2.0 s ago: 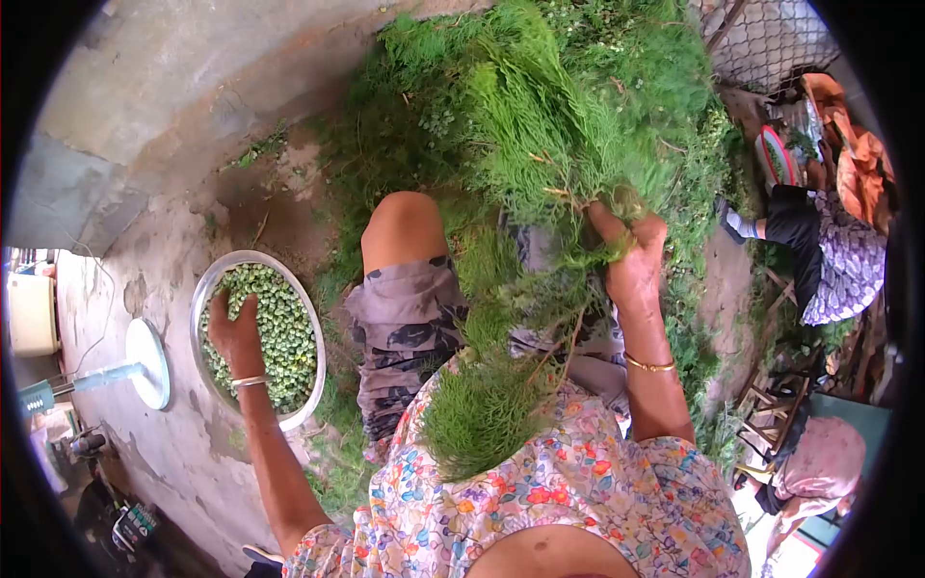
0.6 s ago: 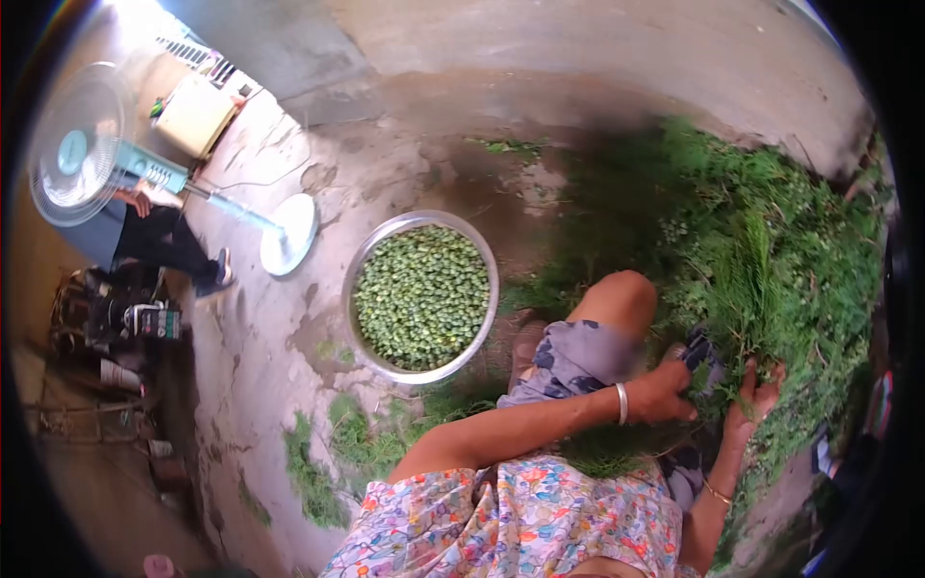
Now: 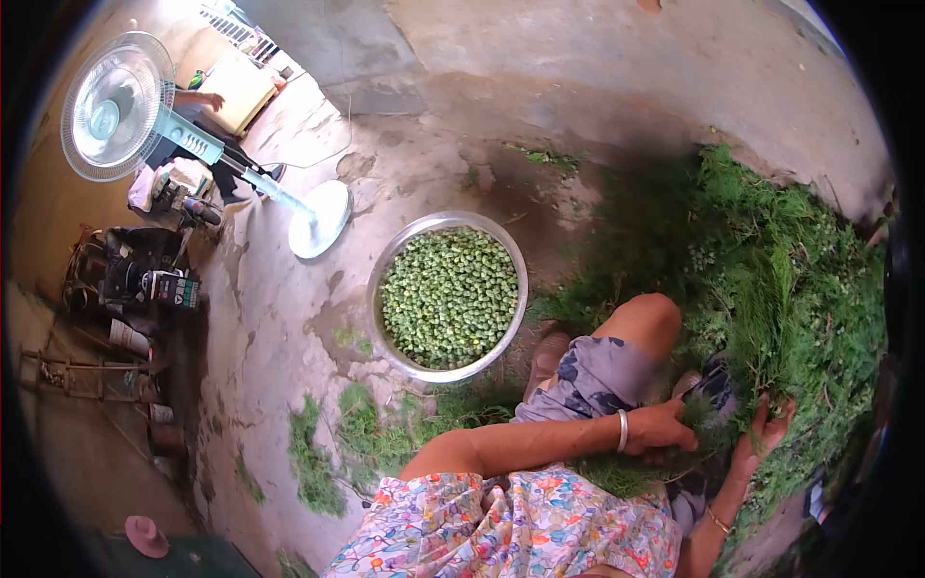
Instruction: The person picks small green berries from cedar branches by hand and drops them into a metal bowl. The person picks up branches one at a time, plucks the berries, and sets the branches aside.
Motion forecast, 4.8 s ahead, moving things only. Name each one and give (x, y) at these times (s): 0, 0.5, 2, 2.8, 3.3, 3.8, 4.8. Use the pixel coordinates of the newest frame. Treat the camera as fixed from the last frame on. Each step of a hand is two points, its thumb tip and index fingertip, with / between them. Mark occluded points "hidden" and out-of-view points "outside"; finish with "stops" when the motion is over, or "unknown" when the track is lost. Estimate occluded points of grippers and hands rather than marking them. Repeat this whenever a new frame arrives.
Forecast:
large cedar branch: (749, 368) (748, 377) (750, 400) (743, 400) (747, 400) (743, 397) (753, 409)
left hand: (695, 445)/(686, 447) (677, 431)/(672, 437) (714, 459)/(718, 454) (526, 311)/(530, 278) (648, 463)/(664, 452) (623, 425)/(617, 418) (669, 487)/(681, 456)
right hand: (765, 400)/(774, 391) (767, 398)/(771, 394) (759, 412)/(772, 403) (775, 404)/(779, 403) (775, 405)/(778, 406) (770, 404)/(776, 401) (751, 464)/(802, 425)

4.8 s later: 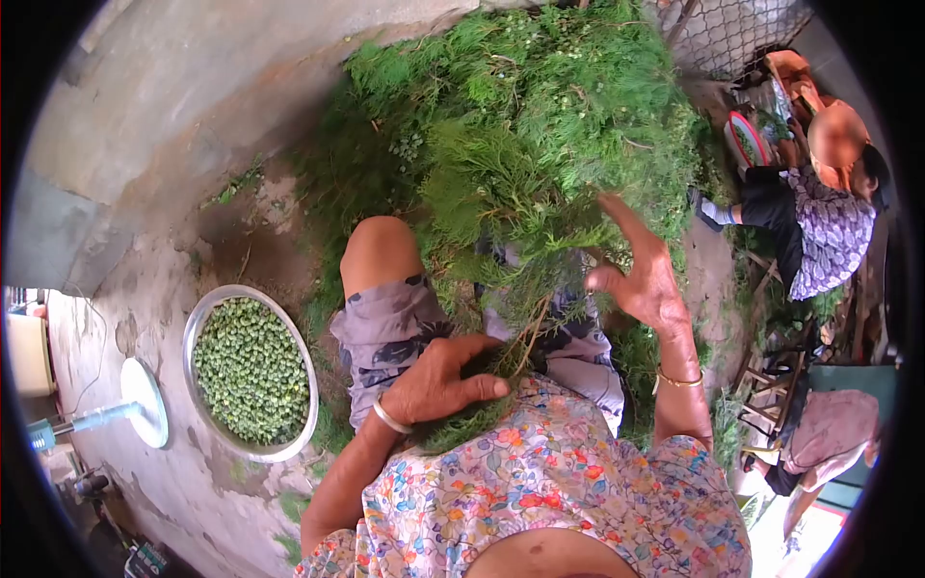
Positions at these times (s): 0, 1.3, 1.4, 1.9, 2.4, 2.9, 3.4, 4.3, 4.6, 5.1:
large cedar branch: (528, 238) (649, 111) (646, 112) (600, 145) (589, 175) (581, 179) (567, 189) (523, 201) (495, 188) (512, 165)
left hand: (505, 386)/(496, 344) (388, 315)/(393, 315) (400, 308)/(403, 304) (489, 181)/(480, 152) (466, 212)/(451, 195) (258, 164)/(258, 162) (491, 236)/(471, 231) (218, 291)/(212, 281) (229, 352)/(203, 343) (417, 224)/(417, 184)
right hand: (582, 284)/(608, 201) (688, 234)/(688, 259) (688, 244)/(689, 269) (645, 296)/(638, 310) (619, 310)/(613, 325) (615, 303)/(615, 330) (599, 315)/(598, 328) (611, 306)/(607, 314) (611, 297)/(596, 292) (617, 291)/(598, 298)

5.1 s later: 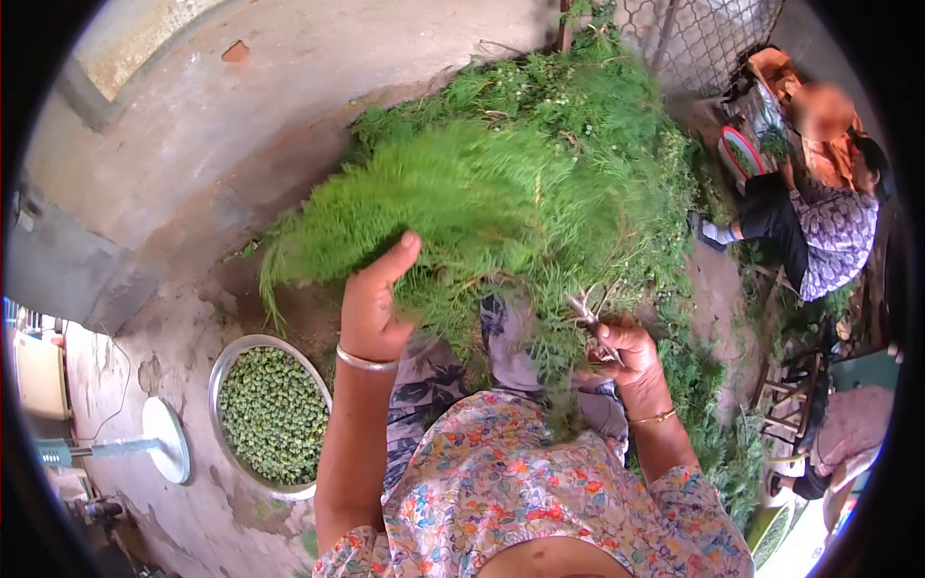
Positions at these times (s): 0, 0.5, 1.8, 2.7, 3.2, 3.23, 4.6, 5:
large cedar branch: (499, 224) (609, 164) (575, 186) (555, 183) (562, 186) stops
left hand: (420, 281)/(418, 248) (411, 280)/(428, 279) (523, 321)/(528, 313) (486, 331)/(489, 338) (503, 323)/(491, 338) (499, 328)/(489, 342) (505, 365)/(506, 356) (494, 317)/(490, 321)
right hand: (604, 325)/(588, 334) (679, 256)/(670, 265) (571, 247)/(575, 267) (559, 241)/(565, 266) (557, 243)/(561, 268) (557, 242)/(562, 267) (563, 238)/(563, 259) (563, 238)/(561, 259)

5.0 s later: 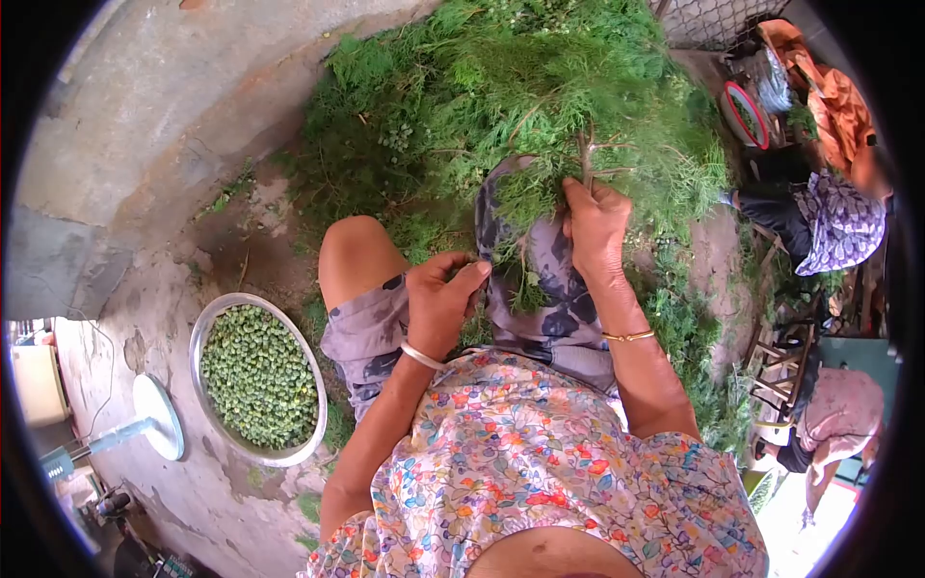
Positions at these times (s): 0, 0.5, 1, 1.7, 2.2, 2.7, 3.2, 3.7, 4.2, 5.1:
large cedar branch: (575, 116) (575, 116) (597, 115) (684, 194) (674, 354) hidden hidden hidden hidden hidden
handful of green berries: (478, 312) (466, 315) (458, 302) (447, 281) (476, 294) (478, 332) (486, 348) (484, 361) (466, 329) hidden
left hand: (487, 268)/(482, 272) (466, 295)/(468, 294) (530, 292)/(523, 279) (386, 257)/(458, 249) (410, 252)/(492, 263) (423, 281)/(502, 297) (474, 306)/(504, 320) (491, 332)/(503, 338) (402, 295)/(481, 295) (211, 384)/(184, 382)
right hand: (570, 178)/(567, 202) (568, 177)/(568, 204) (565, 182)/(563, 212) (696, 255)/(697, 258) (696, 344)/(700, 339) (497, 309)/(493, 291) (502, 308)/(498, 299) (498, 309)/(496, 316) (520, 263)/(513, 257) (662, 251)/(664, 244)

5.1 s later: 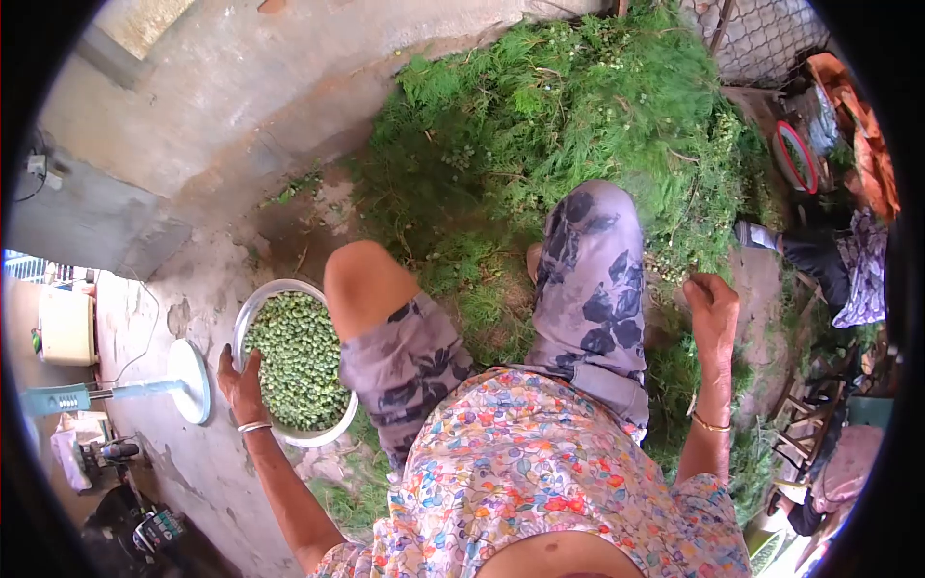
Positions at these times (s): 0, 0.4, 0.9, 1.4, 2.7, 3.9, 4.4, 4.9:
small cedar sprig with berries: hidden hidden (408, 148) (420, 134) (350, 66) (367, 83) (350, 68) (358, 72)
left hand: (254, 350)/(228, 344) (302, 222)/(288, 213) (421, 265)/(421, 261) (412, 189)/(406, 189) (412, 136)/(391, 122) (367, 114)/(379, 117) (406, 127)/(410, 131) (370, 116)/(372, 121)
right hand: (690, 282)/(694, 277) (642, 194)/(643, 189) (470, 136)/(478, 133) (441, 151)/(452, 158) (431, 137)/(435, 132) (439, 130)/(435, 127) (417, 139)/(416, 138) (433, 148)/(420, 137)

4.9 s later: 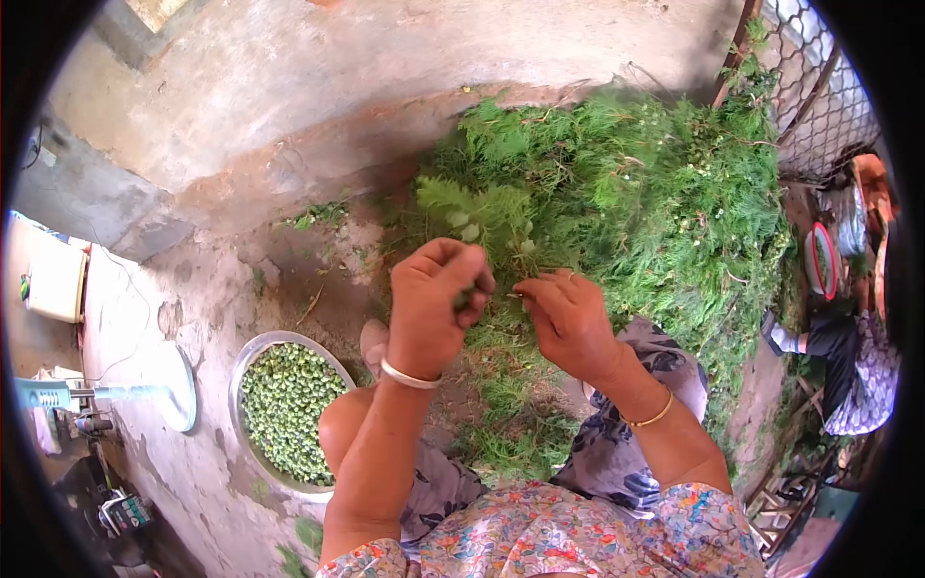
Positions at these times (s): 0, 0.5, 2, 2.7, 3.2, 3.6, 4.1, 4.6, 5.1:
small cedar sprig with berries: (499, 238) (447, 260) (478, 272) (501, 274) (580, 243) (552, 255) (479, 296) stops
handful of green berries: (464, 299) hidden hidden (428, 280) (358, 258) (439, 268) (380, 279) (320, 292) hidden
left hand: (466, 248)/(466, 254) (496, 259)/(488, 256) (459, 240)/(447, 250) (442, 242)/(429, 242) (349, 232)/(364, 218) (425, 231)/(443, 228) (519, 270)/(518, 265) (299, 262)/(304, 252) (232, 397)/(223, 391)
right hand: (535, 304)/(525, 290) (535, 314)/(515, 294) (536, 316)/(520, 292) (567, 293)/(553, 269) (644, 246)/(634, 223) (598, 252)/(594, 217) (531, 284)/(529, 280) (568, 259)/(564, 245) (559, 267)/(550, 250)

